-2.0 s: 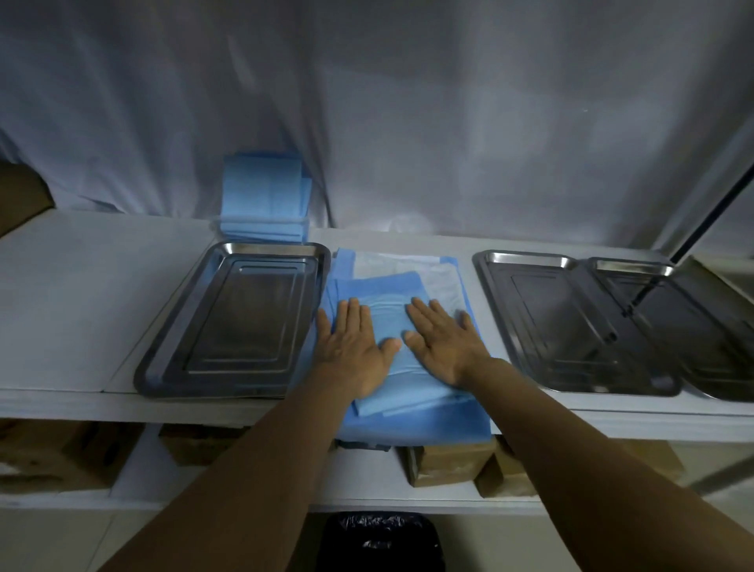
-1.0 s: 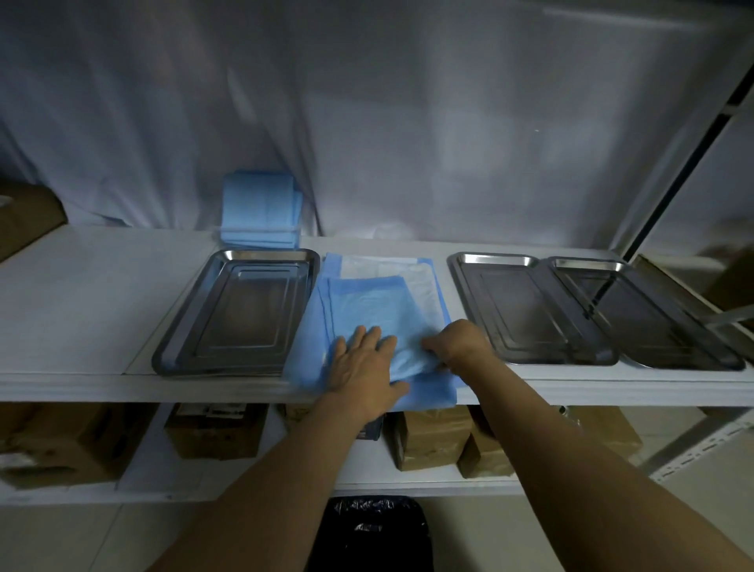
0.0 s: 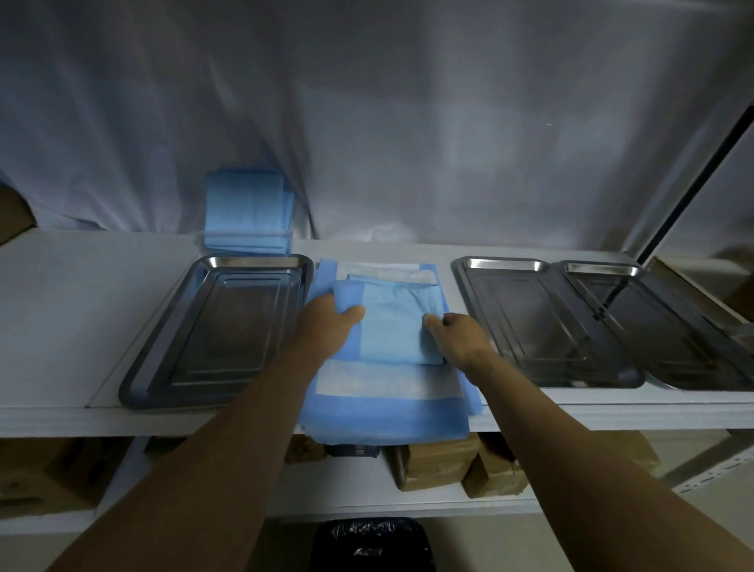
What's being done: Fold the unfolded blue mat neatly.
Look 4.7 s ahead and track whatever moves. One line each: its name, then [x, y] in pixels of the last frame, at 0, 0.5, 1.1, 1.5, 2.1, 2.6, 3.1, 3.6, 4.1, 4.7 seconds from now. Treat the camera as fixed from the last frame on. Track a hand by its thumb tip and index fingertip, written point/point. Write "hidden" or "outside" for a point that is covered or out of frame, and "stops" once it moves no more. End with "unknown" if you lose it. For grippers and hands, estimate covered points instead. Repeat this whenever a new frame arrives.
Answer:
blue mat: [389, 321] [392, 334] [383, 330] [383, 327] [389, 336] [392, 315] [380, 265] [370, 229] [373, 245] [378, 244]
left hand: [364, 307]/[349, 320] [360, 311]/[339, 303] [400, 342]/[396, 303] [393, 337]/[366, 304] [383, 342]/[369, 311] [372, 324]/[354, 315] [348, 278]/[336, 265] [335, 236]/[348, 235] [350, 250]/[347, 244] [352, 253]/[356, 247]
right hand: [429, 316]/[436, 343] [437, 321]/[444, 336] [372, 324]/[369, 305] [392, 326]/[406, 306] [435, 324]/[453, 331] [408, 310]/[419, 314] [410, 270]/[430, 269] [415, 240]/[401, 232] [402, 253]/[403, 244] [416, 252]/[413, 239]

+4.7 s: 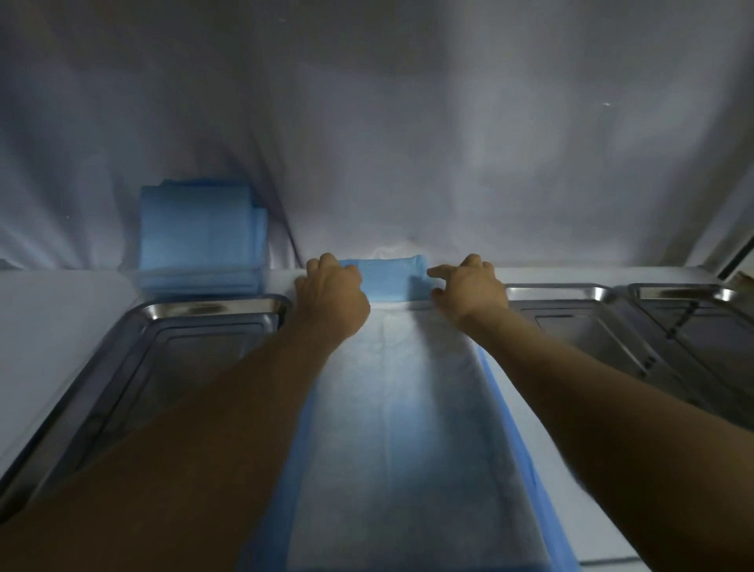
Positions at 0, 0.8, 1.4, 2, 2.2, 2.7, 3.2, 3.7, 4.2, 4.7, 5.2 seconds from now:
blue mat with white lining: [406, 425] [385, 397] [389, 412] [409, 433] [392, 443] [369, 429] [500, 497] [414, 505] [419, 479] [397, 457] [372, 219]
left hand: [348, 288]/[353, 278] outside/[345, 561] [302, 523]/[318, 570] [380, 459]/[365, 429] [357, 427]/[380, 405] [395, 400]/[368, 388] [306, 391]/[290, 310] [342, 415]/[281, 322] [401, 565]/[350, 443] [338, 392]/[319, 400] [313, 341]/[319, 255]
right hand: [436, 282]/[430, 264] [436, 491]/[444, 504] [473, 524]/[459, 512] [561, 430]/[547, 460] outside [652, 455]/[621, 454] [558, 499]/[543, 429] [627, 340]/[576, 280] [620, 387]/[540, 313] [556, 387]/[539, 356] [497, 309]/[484, 300]

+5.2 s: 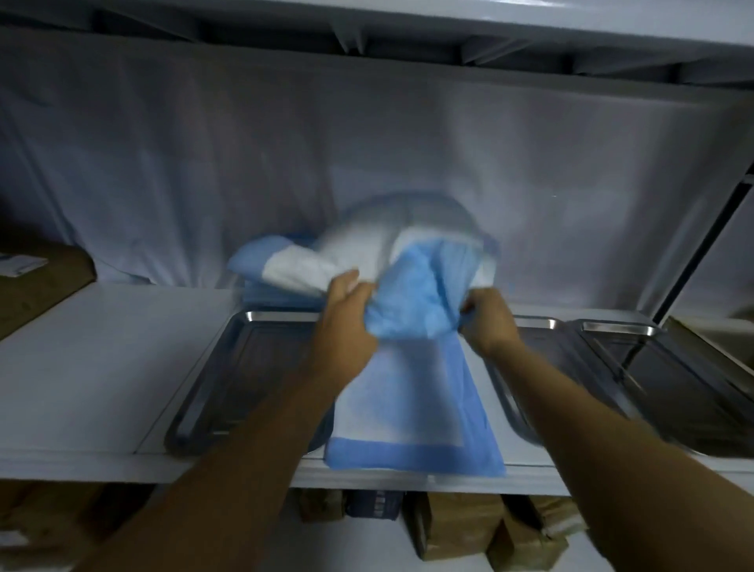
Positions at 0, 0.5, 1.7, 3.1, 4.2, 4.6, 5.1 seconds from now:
blue mat with white lining: [395, 265] [381, 359] [405, 411] [443, 411] [422, 407] [421, 406] [434, 412]
left hand: [367, 324]/[371, 284] [389, 418]/[363, 390] [320, 393]/[296, 374] [454, 456]/[408, 464] [356, 338]/[336, 323] [361, 340]/[339, 328] [375, 333]/[347, 325]
right hand: [465, 321]/[458, 315] [447, 384]/[448, 373] [423, 420]/[431, 397] [499, 408]/[527, 421] [453, 354]/[470, 370] [447, 363]/[454, 372] [494, 348]/[489, 331]

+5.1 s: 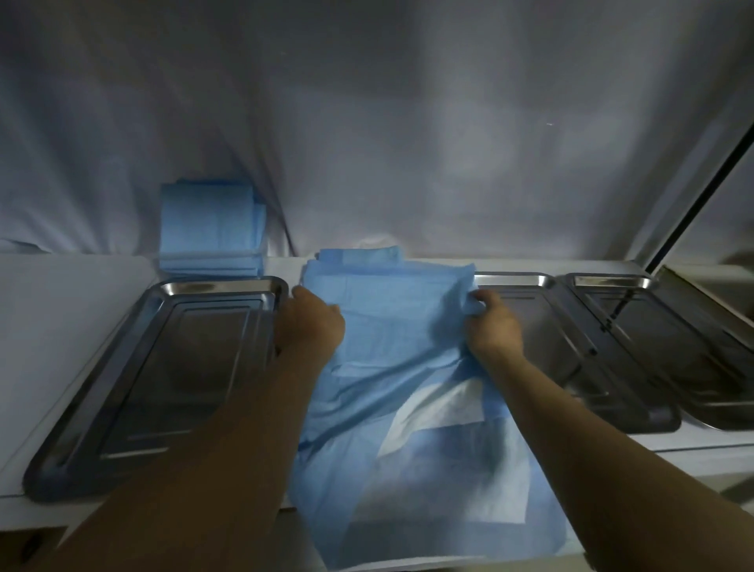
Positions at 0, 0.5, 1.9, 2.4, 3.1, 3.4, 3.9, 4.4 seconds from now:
blue mat with white lining: [406, 395] [390, 375] [397, 411] [392, 416] [400, 412] [393, 414] [391, 398] [382, 428]
left hand: [331, 304]/[296, 294] [289, 282]/[273, 263] [298, 427]/[313, 408] [254, 447]/[243, 466] [308, 489]/[293, 487] [261, 461]/[253, 450] [269, 455]/[261, 457] [252, 484]/[258, 506]
right hand: [478, 315]/[471, 294] [429, 306]/[440, 278] [314, 567]/[303, 539] [529, 471]/[540, 458] [553, 437]/[556, 434] [540, 460]/[547, 455] [549, 447]/[547, 450] [520, 468]/[518, 468]

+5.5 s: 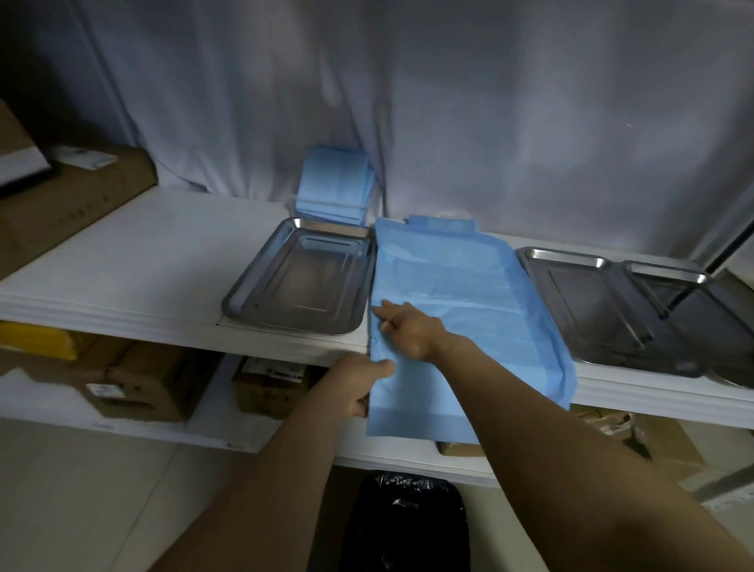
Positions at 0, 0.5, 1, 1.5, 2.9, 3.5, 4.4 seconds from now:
blue mat with white lining: [462, 324] [462, 326] [464, 335] [477, 317] [453, 303] stops
left hand: [394, 368]/[396, 375] [396, 382]/[399, 380] [402, 376]/[401, 375] [392, 333]/[389, 334] [403, 295]/[397, 288] [406, 294]/[397, 298] [412, 273]/[406, 285]
right hand: [382, 321]/[373, 305] [409, 328]/[414, 303] [554, 382]/[555, 399] [563, 369]/[572, 377] [452, 256]/[449, 258] [386, 237]/[394, 229] [436, 225]/[429, 246]

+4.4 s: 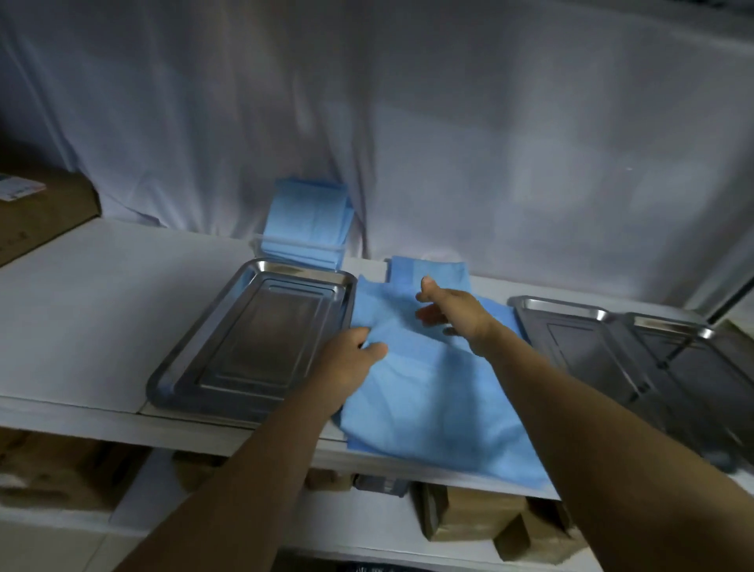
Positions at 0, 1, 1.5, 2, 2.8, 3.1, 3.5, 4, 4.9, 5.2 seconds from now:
blue mat with white lining: [436, 377] [447, 363] [435, 349] [426, 344] [445, 340] [439, 345] [438, 339] [444, 364] [460, 384] [458, 386]
left hand: [391, 344]/[384, 354] [385, 342]/[371, 353] [356, 318]/[348, 293] [357, 315]/[358, 313] [416, 373]/[403, 341] [432, 382]/[423, 346] [447, 400]/[435, 357] [437, 383]/[430, 382] [365, 367]/[358, 373] [372, 349]/[361, 343]
right hand: [421, 280]/[412, 302] [505, 334]/[507, 337] [503, 309]/[495, 306] [500, 301]/[491, 297] [434, 371]/[435, 342] [495, 397]/[492, 362] [521, 365]/[508, 359] [545, 388]/[518, 375] [547, 386]/[555, 377] [542, 379]/[545, 374]

